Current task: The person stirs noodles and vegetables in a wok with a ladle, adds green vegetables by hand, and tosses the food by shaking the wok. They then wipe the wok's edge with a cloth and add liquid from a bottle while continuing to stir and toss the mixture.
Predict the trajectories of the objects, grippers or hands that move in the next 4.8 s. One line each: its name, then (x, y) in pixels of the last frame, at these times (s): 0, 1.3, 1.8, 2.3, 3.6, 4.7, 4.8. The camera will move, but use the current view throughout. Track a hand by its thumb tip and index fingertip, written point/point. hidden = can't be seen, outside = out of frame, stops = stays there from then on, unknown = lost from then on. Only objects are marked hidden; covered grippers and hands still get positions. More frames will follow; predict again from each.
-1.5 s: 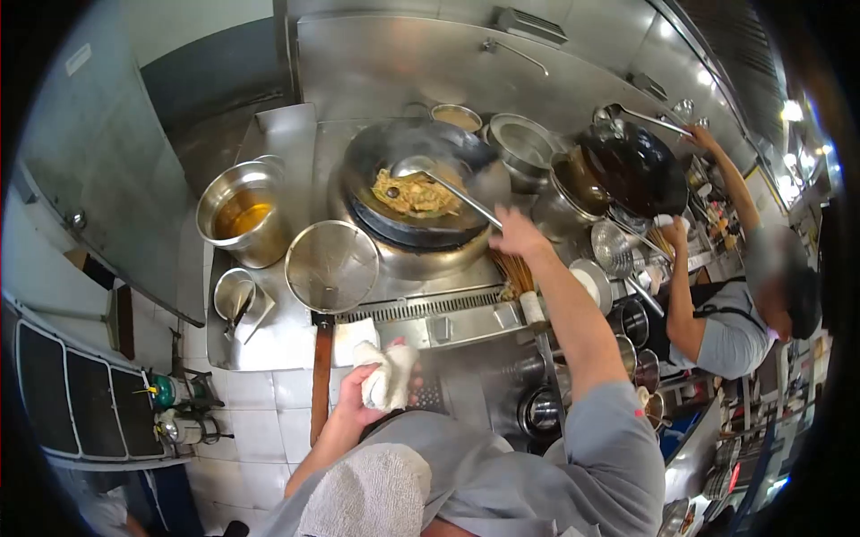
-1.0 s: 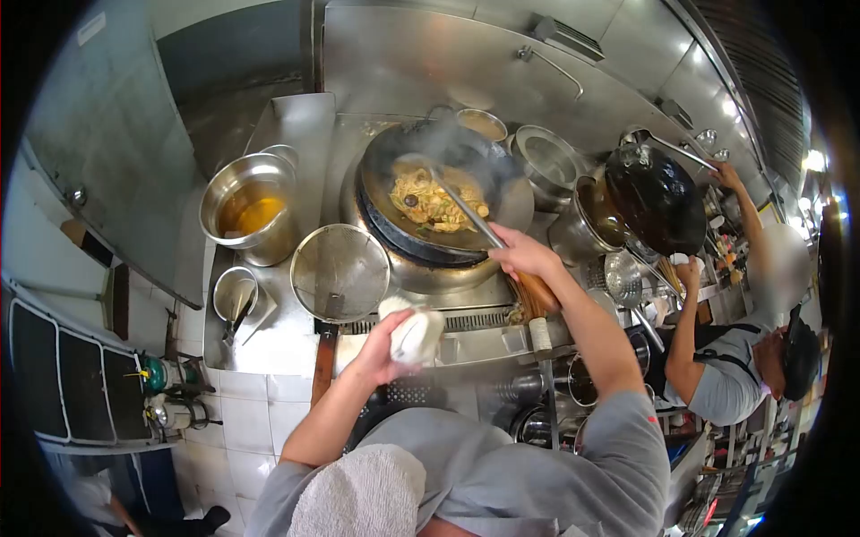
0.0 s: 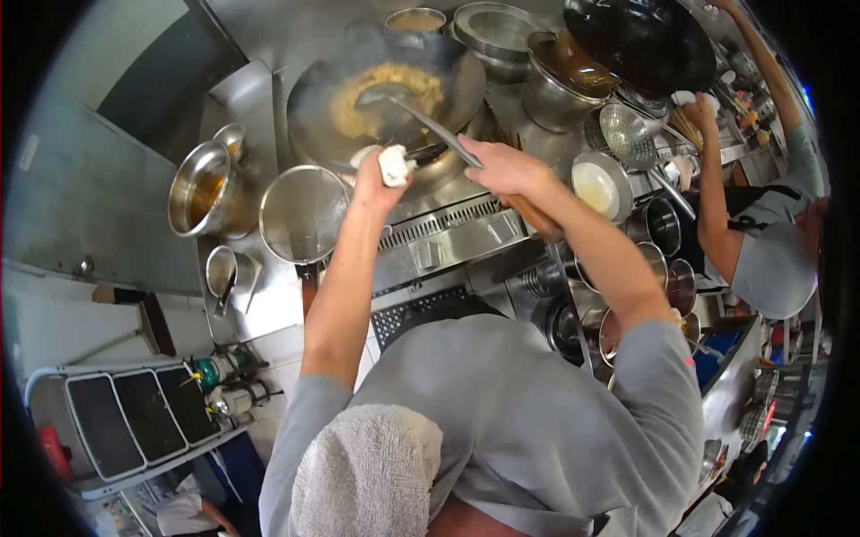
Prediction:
large black wok: (386, 99) (376, 100) (369, 115) (362, 125) (374, 86) (387, 99) (393, 97)
long metal ladle with wooden handle: (460, 149) (440, 149) (419, 125) (422, 134) (447, 112) (499, 155) (496, 153)
white folded cloth: (390, 165) (389, 166) (403, 216) (409, 223) (384, 253) (401, 184) (393, 170)
left hand: (378, 148)/(391, 146) (377, 152)/(388, 150) (395, 198)/(402, 192) (404, 202)/(413, 197) (379, 236)/(402, 231) (395, 156)/(402, 154) (387, 152)/(396, 153)
right hand: (471, 172)/(460, 134) (460, 184)/(460, 185) (438, 172)/(437, 173) (443, 180)/(444, 183) (443, 143)/(443, 141) (544, 196)/(536, 200) (517, 185)/(512, 186)

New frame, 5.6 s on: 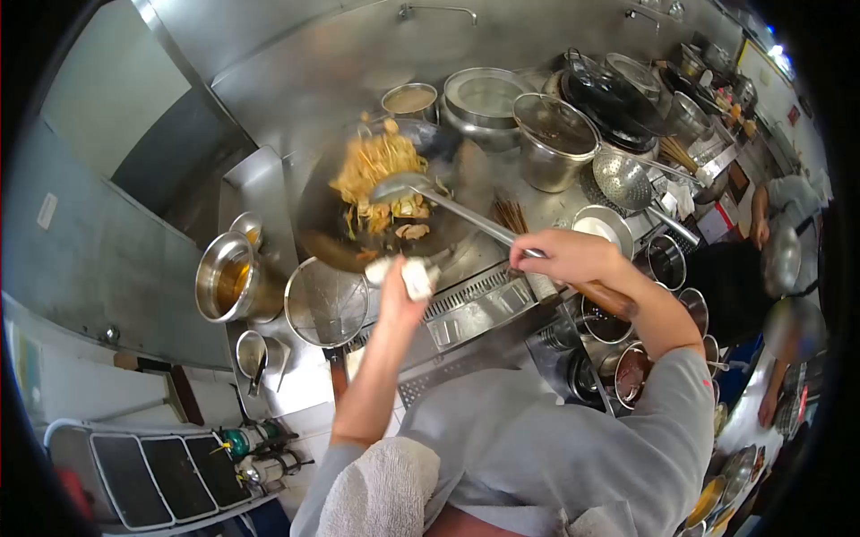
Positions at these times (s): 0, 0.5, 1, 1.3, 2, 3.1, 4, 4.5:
large black wok: (394, 196) (382, 193) (380, 182) stops
long metal ladle with wooden handle: (494, 231) (505, 229) (471, 199) (467, 193) (447, 177) (474, 231) (466, 221) (442, 225)
white folded cloth: (410, 277) (403, 270) (403, 312) (393, 349) (421, 339) (423, 326) (418, 334) (403, 287)
left hand: (396, 257)/(411, 257) (390, 252)/(405, 251) (390, 293)/(403, 288) (377, 338)/(393, 329) (412, 325)/(423, 321) (419, 317)/(433, 312) (412, 323)/(432, 315) (390, 275)/(413, 267)
right hand: (521, 268)/(517, 266) (545, 272)/(533, 262) (471, 237)/(481, 201) (480, 233)/(478, 202) (455, 198)/(444, 181) (518, 259)/(492, 229) (501, 249)/(481, 219) (482, 256)/(461, 229)

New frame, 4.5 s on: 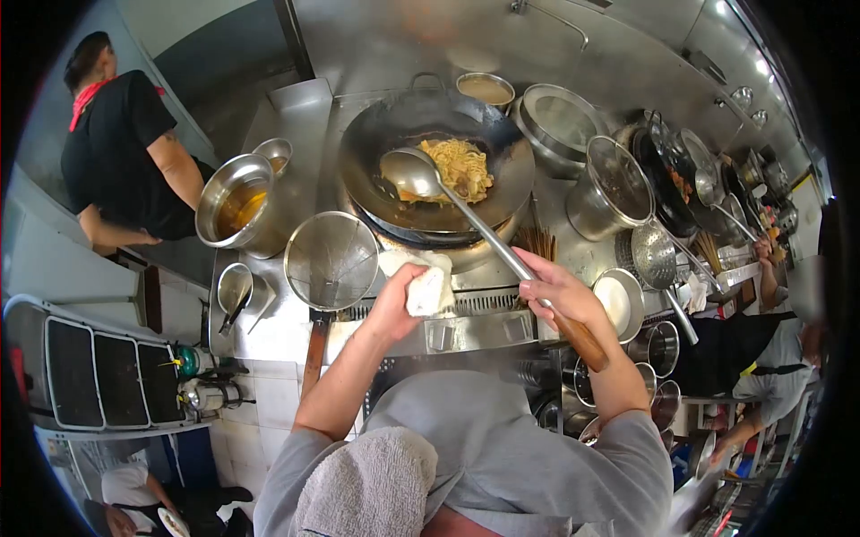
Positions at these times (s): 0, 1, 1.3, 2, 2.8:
large black wok: (435, 164) (446, 171) (445, 177) (443, 174) (444, 190)
long metal ladle with wooden handle: (493, 242) (502, 240) (518, 254) (501, 247) (520, 262)
white folded cloth: (425, 285) (437, 259) (434, 256) (439, 262) (432, 273)
left hand: (417, 268)/(442, 267) (437, 242)/(444, 243) (429, 237)/(438, 240) (436, 244)/(443, 246) (431, 254)/(440, 255)
right hand: (522, 291)/(509, 252) (510, 283)/(513, 236) (533, 304)/(533, 257) (512, 285)/(512, 244) (527, 299)/(525, 258)

